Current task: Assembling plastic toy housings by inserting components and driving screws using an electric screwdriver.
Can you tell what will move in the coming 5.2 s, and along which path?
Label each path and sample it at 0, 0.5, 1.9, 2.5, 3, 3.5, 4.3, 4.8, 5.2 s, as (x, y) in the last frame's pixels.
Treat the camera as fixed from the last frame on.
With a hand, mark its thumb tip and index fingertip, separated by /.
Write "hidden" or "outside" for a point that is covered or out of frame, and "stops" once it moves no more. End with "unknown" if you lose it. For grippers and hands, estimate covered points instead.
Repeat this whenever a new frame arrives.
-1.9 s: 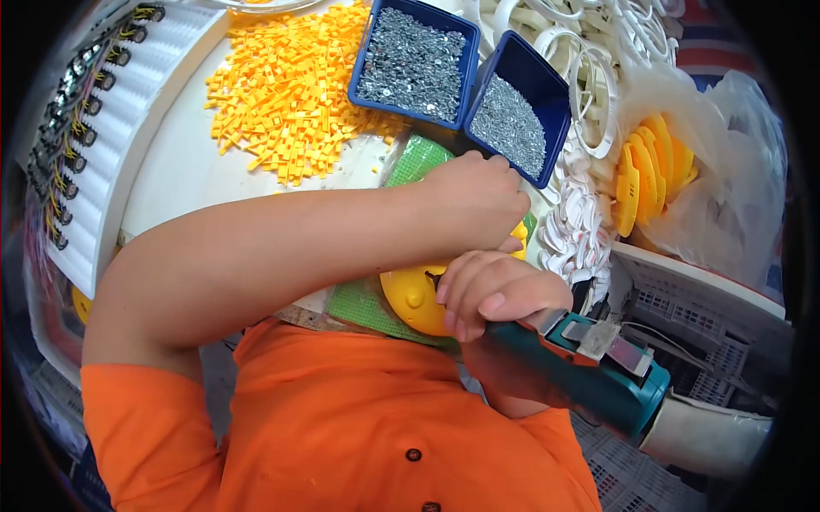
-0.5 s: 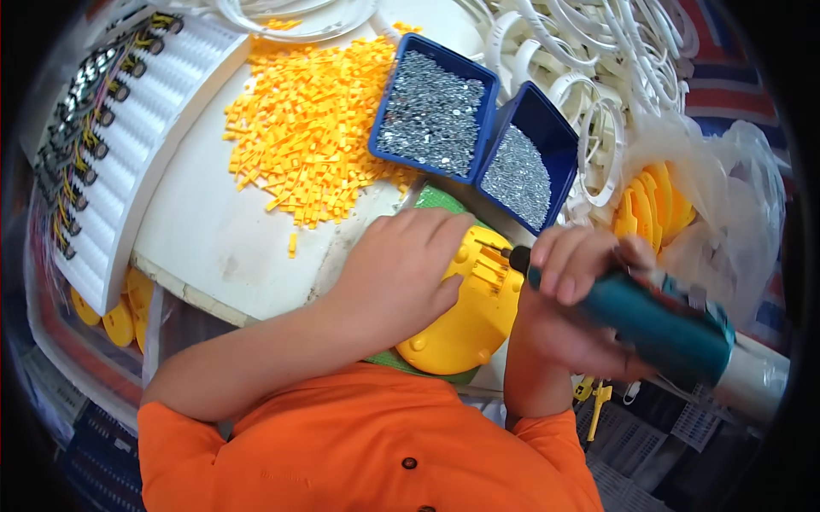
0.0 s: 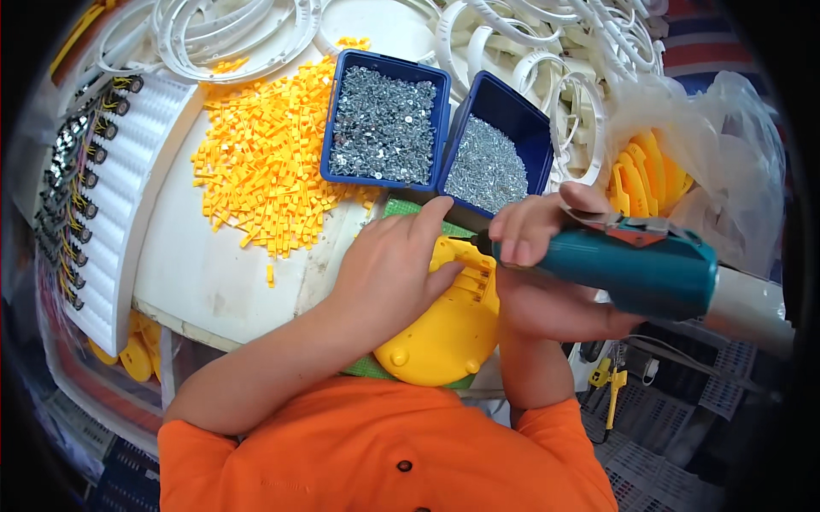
teal electric screwdriver: (609, 266) (575, 258) (609, 377) (593, 372) (554, 448) (576, 454) (585, 427) (680, 266) (680, 266)
assembled round yellow toy housing: (438, 314) (433, 315) (423, 302) (427, 306) (431, 301) (435, 306) (443, 308) (480, 333) (411, 361)
left hand: (448, 264)/(446, 204) (444, 266)/(444, 210) (484, 343)/(485, 308) (486, 341)/(494, 307) (437, 361)/(462, 329) (404, 373)/(449, 325) (401, 351)/(435, 326) (447, 372)/(465, 293) (372, 400)/(397, 404)
right hand: (656, 306)/(559, 172) (618, 284)/(507, 205) (625, 397)/(594, 322) (606, 403)/(586, 317) (559, 444)/(520, 407) (590, 464)/(551, 408) (617, 452)/(551, 371) (492, 373)/(532, 302) (529, 416)/(512, 352)

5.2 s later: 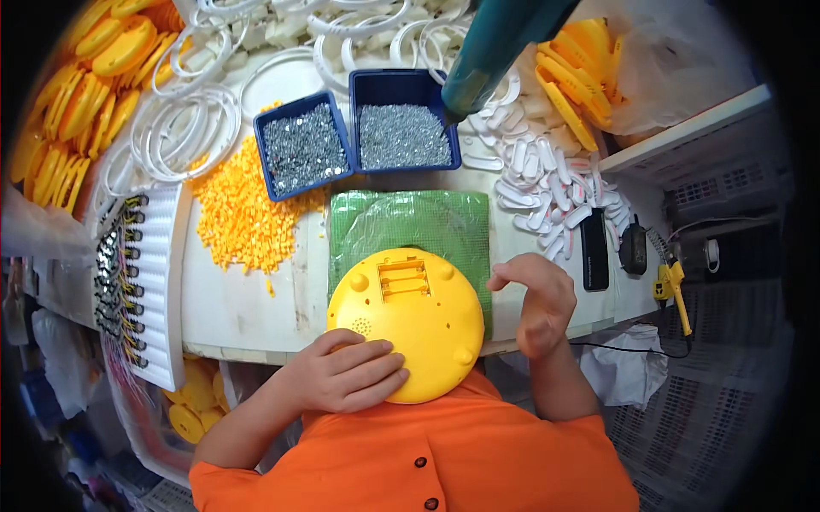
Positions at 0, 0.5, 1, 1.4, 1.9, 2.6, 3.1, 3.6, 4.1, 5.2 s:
assembled round yellow toy housing: (405, 325) (400, 378) (108, 356) (225, 418) (152, 393) hidden hidden hidden hidden hidden
round yellow housing half-shell: hidden hidden hidden hidden hidden (131, 116) (131, 116) (119, 107) (334, 285) (401, 284)
left hand: (381, 373)/(403, 370) (355, 388)/(361, 359) (99, 441)/(84, 415) (213, 442)/(218, 436) (157, 391)/(156, 399) (102, 382)/(98, 384) (119, 138)/(119, 133) (98, 122)/(97, 123) (280, 220)/(291, 193) (268, 158)/(266, 157)
right hand: (526, 336)/(490, 279) (473, 411)/(445, 327) (358, 332)/(342, 288) (321, 350)/(293, 332) (323, 350)/(295, 331) (362, 303)/(350, 283) (378, 300)/(391, 295) (376, 313)/(391, 306) (403, 272)/(391, 232) (466, 265)/(470, 239)

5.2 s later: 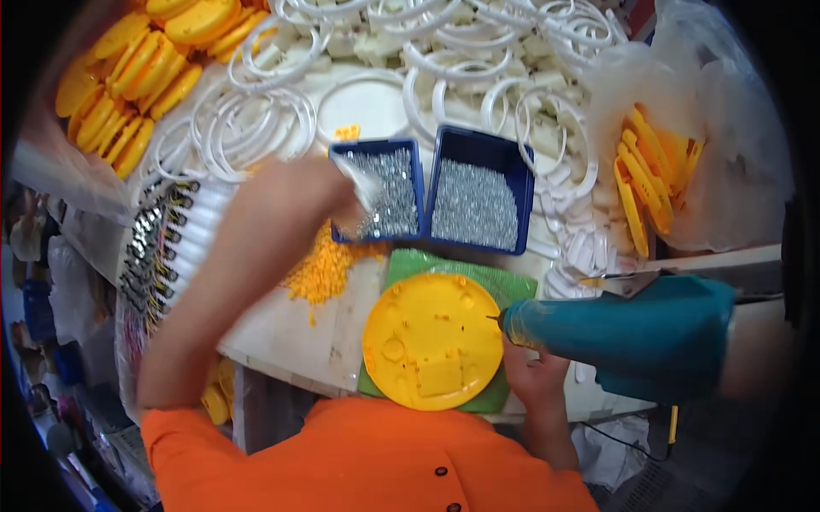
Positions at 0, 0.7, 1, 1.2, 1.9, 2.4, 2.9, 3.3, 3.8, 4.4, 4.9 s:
small white square gearbox: (361, 187) (429, 338) stops
left hand: (333, 202)/(332, 201) (393, 346)/(396, 304) (410, 373)/(408, 295) (417, 372)/(422, 302) (420, 349)/(441, 320) (455, 204)/(454, 194) (458, 203)/(456, 192) (462, 204)/(458, 193) (453, 204)/(455, 198) (416, 326)/(413, 318) (410, 324)/(408, 317)
right hand: (498, 340)/(508, 317) (435, 354)/(440, 342) (447, 352)/(442, 340) (445, 348)/(438, 336) (483, 210)/(482, 195) (506, 227)/(501, 214) (472, 317)/(474, 310) (451, 320)/(451, 313) (503, 216)/(505, 208) (485, 334)/(484, 327) (457, 365)/(455, 355)

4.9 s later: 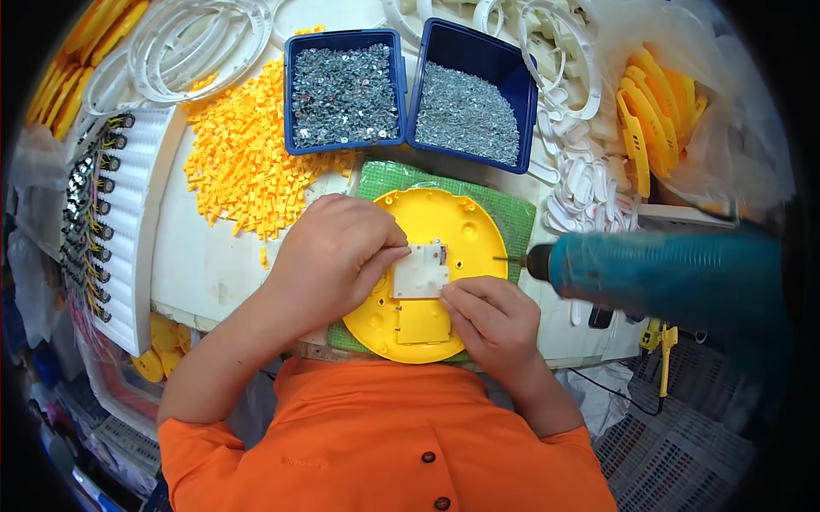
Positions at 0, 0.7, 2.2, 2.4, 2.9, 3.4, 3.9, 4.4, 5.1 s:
teal electric screwdriver: (666, 275) (666, 275) (658, 234) (639, 294) (608, 340) (625, 348) (610, 259) (596, 258) (547, 275)
small white square gearbox: (420, 271) (420, 271) (439, 263) (414, 272) (437, 283) (439, 284) (423, 268) stops
left hand: (393, 256)/(391, 246) (393, 245)/(398, 233) (415, 285)/(415, 278) (383, 317)/(398, 290) (446, 307)/(468, 230) (443, 315)/(472, 233) (392, 332)/(404, 295) stops
right hand: (450, 306)/(449, 293) (645, 202)/(644, 139) (679, 295)/(650, 191) (670, 339)/(620, 212) (587, 304)/(528, 300) (630, 352)/(561, 279) (677, 301)/(545, 164) (687, 297)/(541, 175) (558, 312)/(512, 218)

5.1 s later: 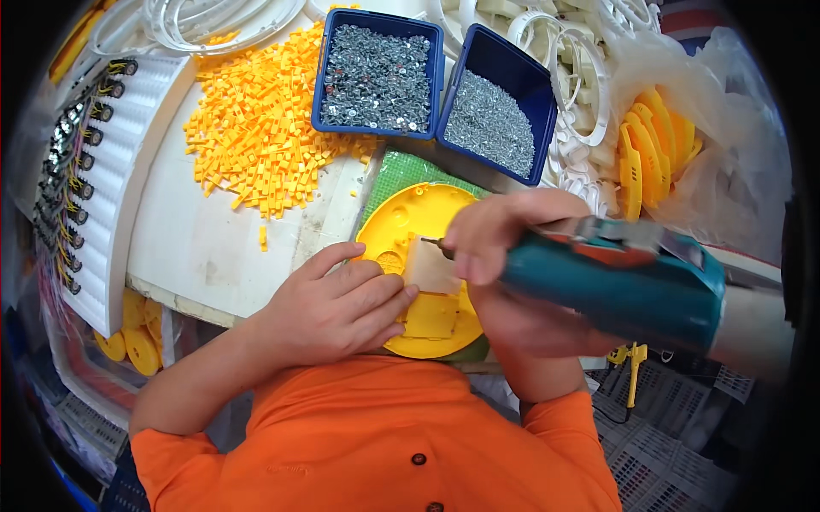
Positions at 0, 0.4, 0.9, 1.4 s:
teal electric screwdriver: (602, 282) (589, 385) (662, 273) (665, 228)
left hand: (392, 324)/(407, 295) (387, 328)/(398, 287) (313, 234)/(307, 210) (85, 183)/(80, 176)
right hand: (600, 314)/(579, 229) (516, 347)/(479, 325) (696, 357)/(649, 165) (633, 248)/(623, 179)

